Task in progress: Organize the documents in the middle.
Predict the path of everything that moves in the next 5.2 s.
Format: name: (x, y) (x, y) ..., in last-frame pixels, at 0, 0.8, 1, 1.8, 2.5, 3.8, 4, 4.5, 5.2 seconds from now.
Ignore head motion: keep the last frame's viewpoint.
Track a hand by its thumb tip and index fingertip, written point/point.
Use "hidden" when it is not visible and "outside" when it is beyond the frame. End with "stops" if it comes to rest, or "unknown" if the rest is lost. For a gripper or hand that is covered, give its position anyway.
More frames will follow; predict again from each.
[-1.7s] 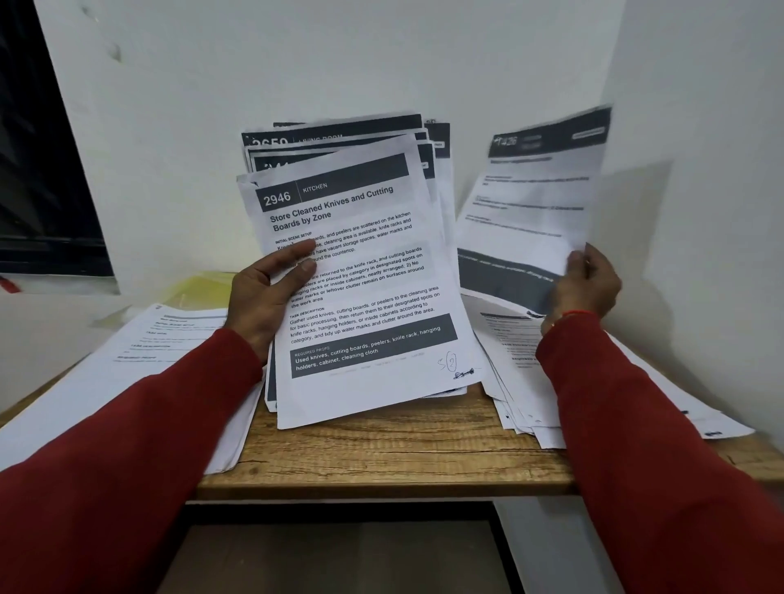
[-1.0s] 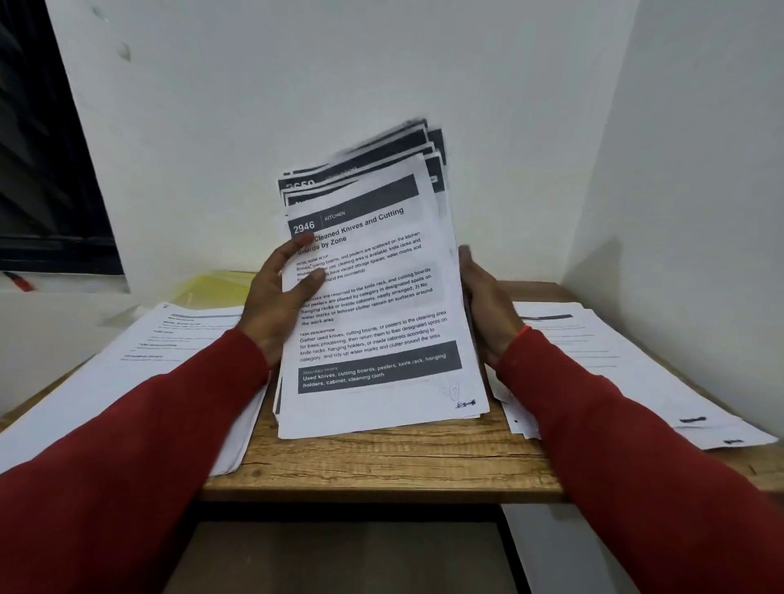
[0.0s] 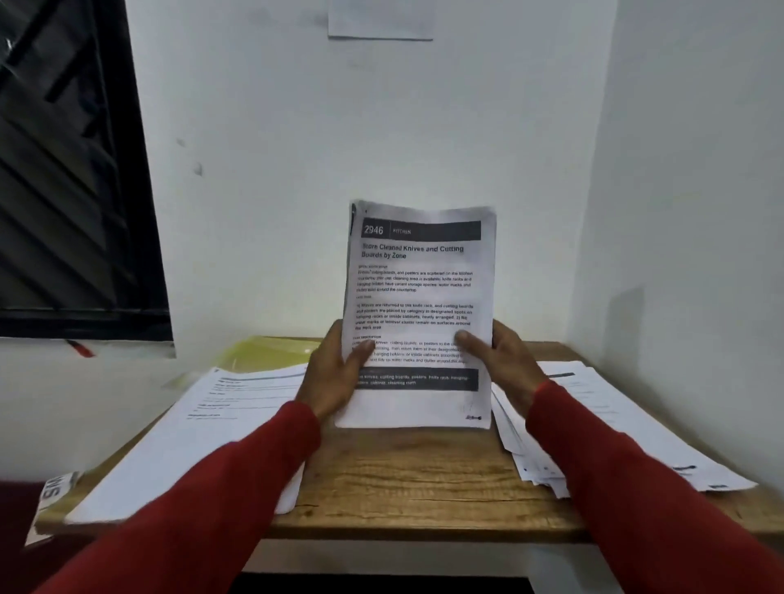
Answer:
stack of papers with dark bands: (419, 316) (407, 318) (401, 335) (403, 331) (400, 331) (410, 334) (406, 333) stops
sheet headed 2946 Kitchen: (419, 316) (413, 312) (440, 290) (485, 277) (457, 273) (438, 291) (433, 292) (530, 265) (530, 268)
right hand: (456, 331)/(452, 318) (460, 323)/(468, 330) (495, 311)/(489, 326) (516, 306)/(508, 312) (498, 306)/(491, 311) (480, 319)/(477, 318) (479, 320)/(476, 319) (541, 316)/(551, 312) (533, 314)/(538, 311)

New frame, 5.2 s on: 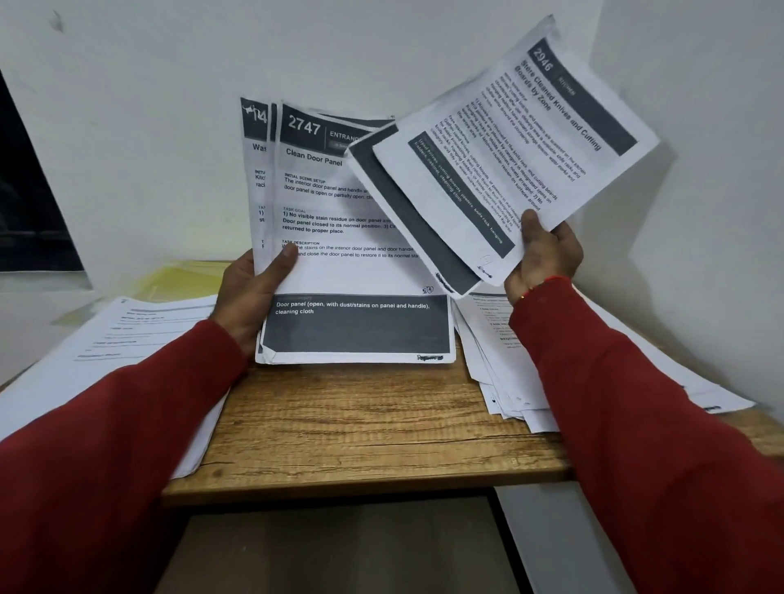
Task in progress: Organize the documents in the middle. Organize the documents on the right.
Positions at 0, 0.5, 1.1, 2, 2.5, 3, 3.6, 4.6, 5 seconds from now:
stack of papers with dark bands: (349, 239) (369, 243) (340, 235) (356, 242) (322, 193) (348, 358) (364, 383) stops
loose stack of papers with thin black headers: (588, 349) (588, 349) (588, 349) (588, 349) (588, 349) (588, 349) (548, 345) (585, 226) (405, 196)
sheet headed 2946 Kitchen: (514, 153) (378, 206) (540, 146) (354, 216) (327, 197) (350, 353) (375, 377) stops
left hand: (293, 248)/(297, 244) (298, 247)/(304, 245) (292, 246)/(299, 243) (322, 268)/(313, 243) (327, 253)/(323, 241) (321, 343)/(289, 304) (407, 341)/(409, 316) (483, 237)/(466, 228) (338, 227)/(336, 208)
right hand: (513, 219)/(519, 214) (432, 242)/(434, 236) (520, 227)/(527, 229) (422, 240)/(452, 204) (411, 239)/(417, 212) (441, 329)/(438, 291) (569, 336)/(600, 312) (603, 235)/(608, 211) (456, 209)/(465, 189)

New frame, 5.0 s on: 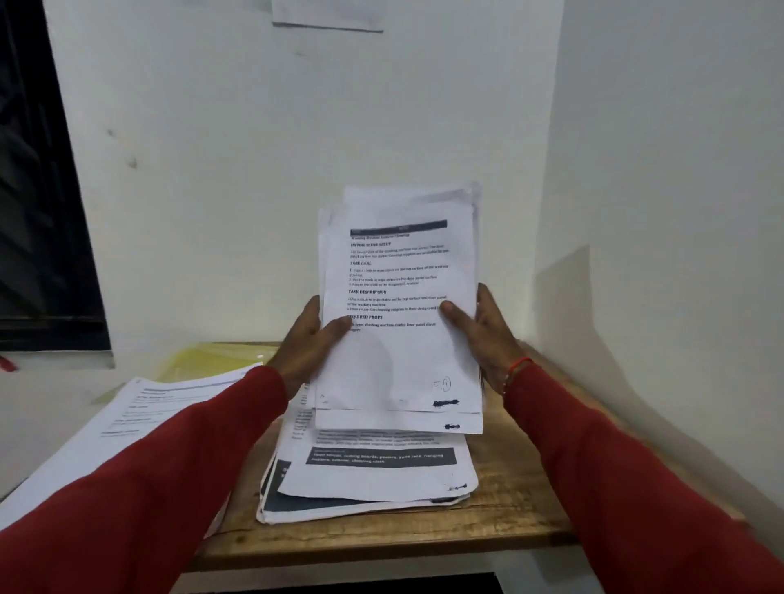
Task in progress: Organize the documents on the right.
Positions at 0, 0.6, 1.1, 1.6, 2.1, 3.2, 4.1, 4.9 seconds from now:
loose stack of papers with thin black headers: (398, 309) (379, 338) (367, 315) (364, 306) (373, 314) (368, 314) (361, 302) (359, 324)
left hand: (346, 322)/(345, 306) (334, 335)/(339, 331) (323, 329)/(333, 325) (317, 325)/(330, 320) (325, 328)/(331, 326) (325, 331)/(331, 328) (319, 327)/(323, 320) (318, 327)/(326, 321)
right hand: (440, 309)/(446, 292) (438, 317)/(447, 332) (554, 306)/(551, 308) (439, 306)/(418, 317) (444, 316)/(439, 330) (424, 327)/(433, 324) (449, 315)/(440, 314) (474, 304)/(473, 323)

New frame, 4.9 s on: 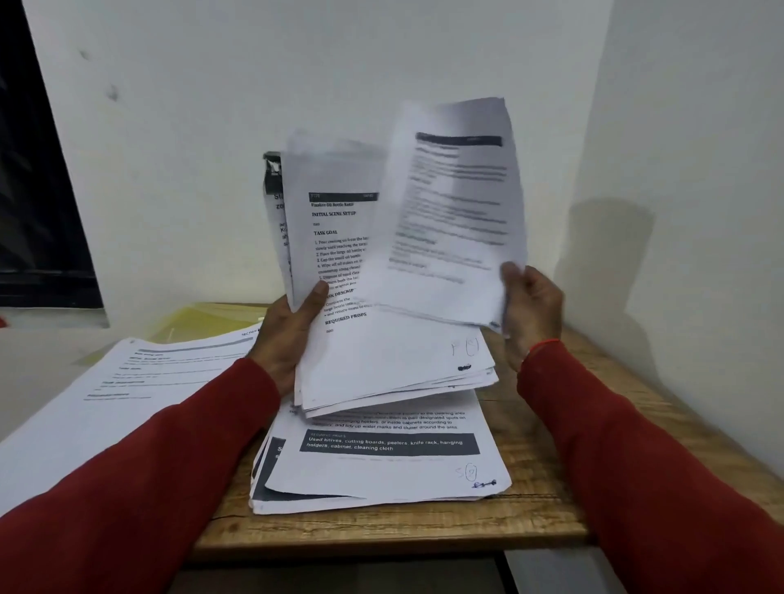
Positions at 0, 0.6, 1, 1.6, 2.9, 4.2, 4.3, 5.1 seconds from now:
loose stack of papers with thin black headers: (374, 282) (370, 271) (370, 280) (363, 259) (380, 286) (387, 293) (387, 297) (354, 259)
dark-banded sheet with torn corner: hidden hidden (266, 228) (251, 222) (285, 232) (283, 234) (288, 235) (239, 216)
left hand: (324, 286)/(333, 280) (315, 284)/(322, 279) (322, 287)/(325, 281) (318, 281)/(324, 269) (330, 293)/(334, 289) (328, 291)/(334, 288) (332, 292)/(336, 291) (308, 271)/(315, 264)
right hand: (505, 265)/(502, 287) (462, 282)/(449, 277) (440, 297)/(454, 296) (560, 279)/(552, 275) (441, 302)/(446, 300) (463, 271)/(436, 293) (450, 285)/(447, 294) (533, 283)/(525, 279)

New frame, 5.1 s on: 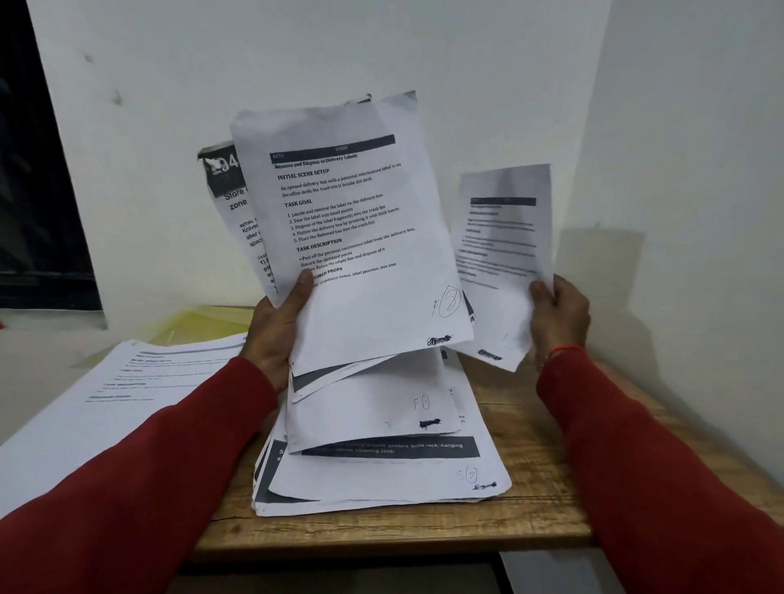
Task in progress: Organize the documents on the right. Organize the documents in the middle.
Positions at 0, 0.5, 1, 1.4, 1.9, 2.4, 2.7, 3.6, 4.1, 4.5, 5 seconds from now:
stack of papers with dark bands: (380, 465) (380, 465) (380, 465) (380, 465) (380, 465) (380, 465) (380, 465) (380, 465) (380, 465) (376, 439) (399, 317)
loose stack of papers with thin black headers: (355, 263) (371, 303) (383, 312) (383, 344) (374, 310) (379, 328) (420, 321) (683, 438) hidden hidden hidden
dark-banded sheet with torn corner: (243, 220) (276, 241) (299, 246) (357, 270) (353, 250) (359, 283) (373, 291) (382, 375) (375, 397) (379, 403) (408, 298)
left hand: (310, 275)/(316, 268) (318, 291)/(320, 289) (333, 298)/(336, 295) (321, 286)/(326, 282) (316, 277)/(320, 269) (323, 297)/(327, 293) (332, 294)/(338, 288) (339, 351)/(335, 346) (346, 391)/(310, 368) (351, 371)/(305, 355) (343, 294)/(336, 260)
right hand: (531, 289)/(524, 285) (450, 298)/(439, 295) (443, 302)/(450, 305) (527, 277)/(517, 294) (476, 291)/(464, 289) (451, 293)/(437, 307) (464, 313)/(449, 316) (632, 423)/(628, 378) (507, 370)/(525, 352) (424, 403)/(442, 361) (451, 317)/(457, 292)

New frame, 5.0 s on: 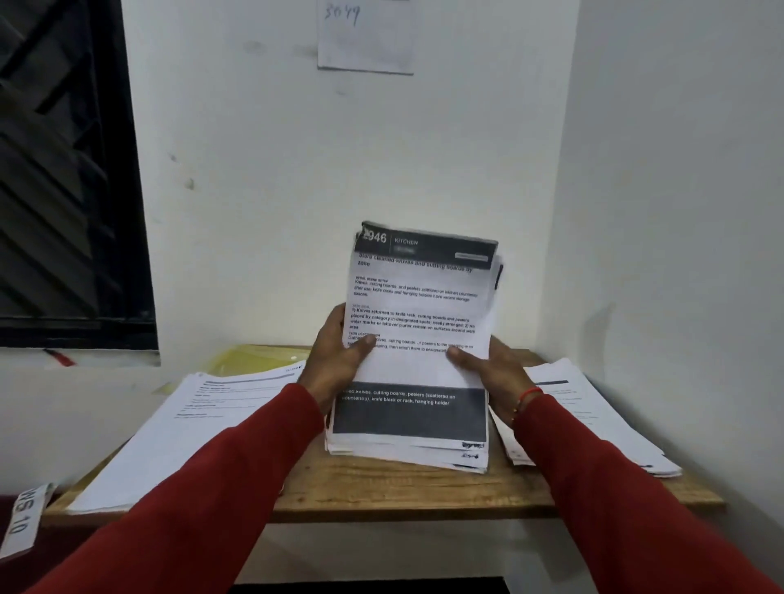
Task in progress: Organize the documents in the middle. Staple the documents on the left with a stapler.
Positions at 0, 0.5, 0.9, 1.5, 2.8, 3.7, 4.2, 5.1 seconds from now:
stack of papers with dark bands: (414, 347) (425, 336) (416, 333) (403, 329) (412, 432) stops
neat stack of white papers with gray headers: (196, 435) (196, 435) (196, 435) (196, 435) (224, 434) (246, 384) (401, 272) (416, 329)
dark-banded sheet with torn corner: (416, 337) (423, 335) (414, 332) (402, 328) (412, 430) stops
left hand: (371, 334)/(365, 310) (372, 349)/(366, 332) (368, 354)/(368, 333) (354, 351)/(351, 328) (179, 416)/(141, 422) (190, 366)/(177, 333) (346, 299)/(335, 278) (363, 325)/(367, 319)
right hand: (448, 351)/(453, 332) (457, 346)/(463, 323) (462, 351)/(451, 343) (461, 336)/(443, 335) (264, 430)/(293, 413) (285, 382)/(321, 364) (434, 303)/(446, 278) (452, 323)/(451, 310)

